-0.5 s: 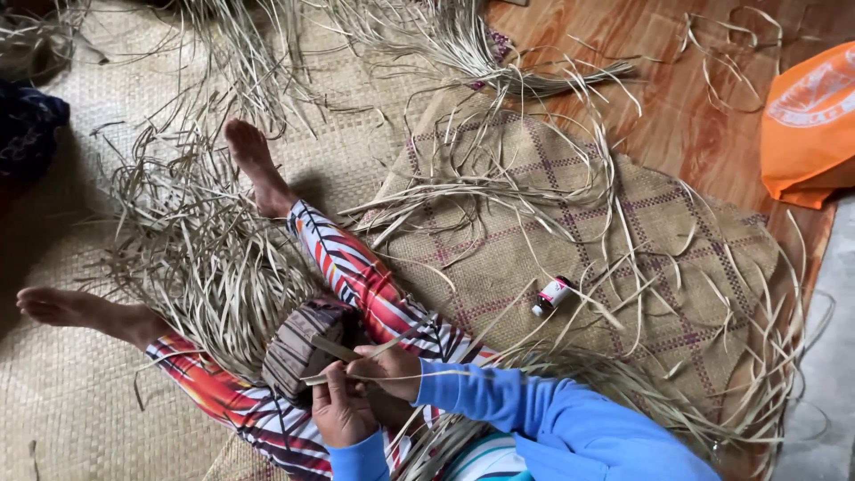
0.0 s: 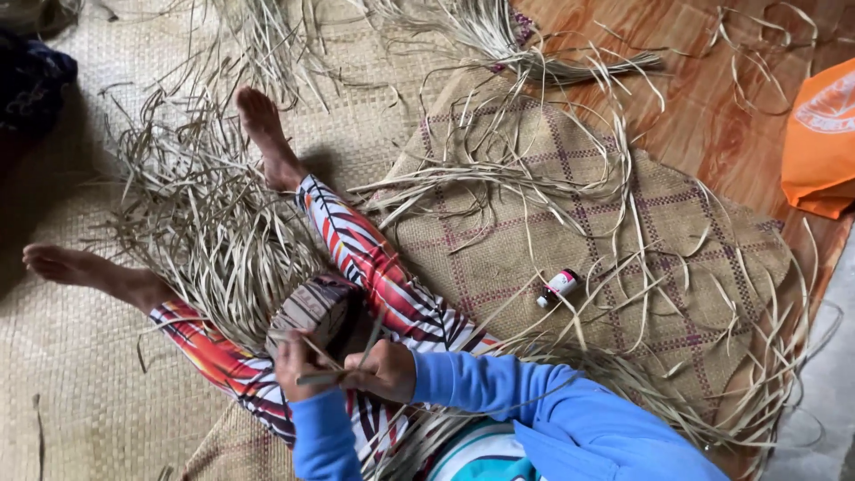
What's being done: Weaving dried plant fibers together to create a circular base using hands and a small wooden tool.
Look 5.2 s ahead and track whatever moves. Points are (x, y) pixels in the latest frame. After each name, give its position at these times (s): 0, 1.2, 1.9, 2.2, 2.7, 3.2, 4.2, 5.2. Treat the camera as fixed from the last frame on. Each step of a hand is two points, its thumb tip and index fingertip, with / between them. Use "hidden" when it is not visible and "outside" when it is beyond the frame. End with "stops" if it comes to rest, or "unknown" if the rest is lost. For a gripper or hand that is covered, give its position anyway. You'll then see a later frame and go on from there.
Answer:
small flat wooden tool: (370, 342) (346, 307) (351, 359) (371, 369) (313, 283) (308, 325) (414, 371) (298, 313)
long dried plant fiber strip: (334, 371) (331, 282) (197, 299) (68, 379) (314, 315) (295, 350) (305, 358) (305, 351)
left hand: (290, 335)/(307, 335) (285, 329)/(298, 332) (190, 371)/(194, 376) (141, 423)/(136, 421) (308, 338)/(298, 338) (297, 330)/(301, 326) (151, 408)/(176, 398) (285, 352)/(296, 345)
right hand: (347, 380)/(357, 387) (353, 298)/(361, 337) (370, 365)/(386, 358) (386, 373)/(385, 392) (320, 307)/(340, 327) (317, 340)/(333, 365) (420, 401)/(418, 387) (326, 317)/(322, 351)

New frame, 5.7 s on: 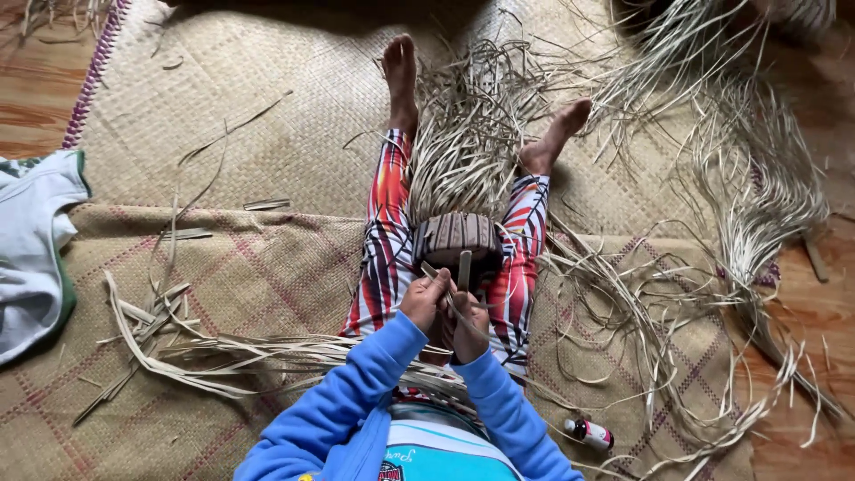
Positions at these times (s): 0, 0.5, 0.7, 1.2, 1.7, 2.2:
small flat wooden tool: (464, 273) (484, 309) (510, 339) (497, 286) (483, 236) (617, 243)
long dried plant fiber strip: (444, 289) (426, 286) (417, 297) (452, 179) (484, 259) (454, 250)
left hand: (444, 271)/(454, 292) (386, 237)/(389, 256) (329, 217)/(337, 236) (369, 207)/(376, 223) (459, 257)/(452, 258) (301, 234)/(305, 242)
right hand: (466, 290)/(451, 312) (490, 324)/(475, 358) (514, 363)/(510, 384) (578, 294)/(549, 301) (486, 256)/(467, 282) (603, 264)/(581, 277)

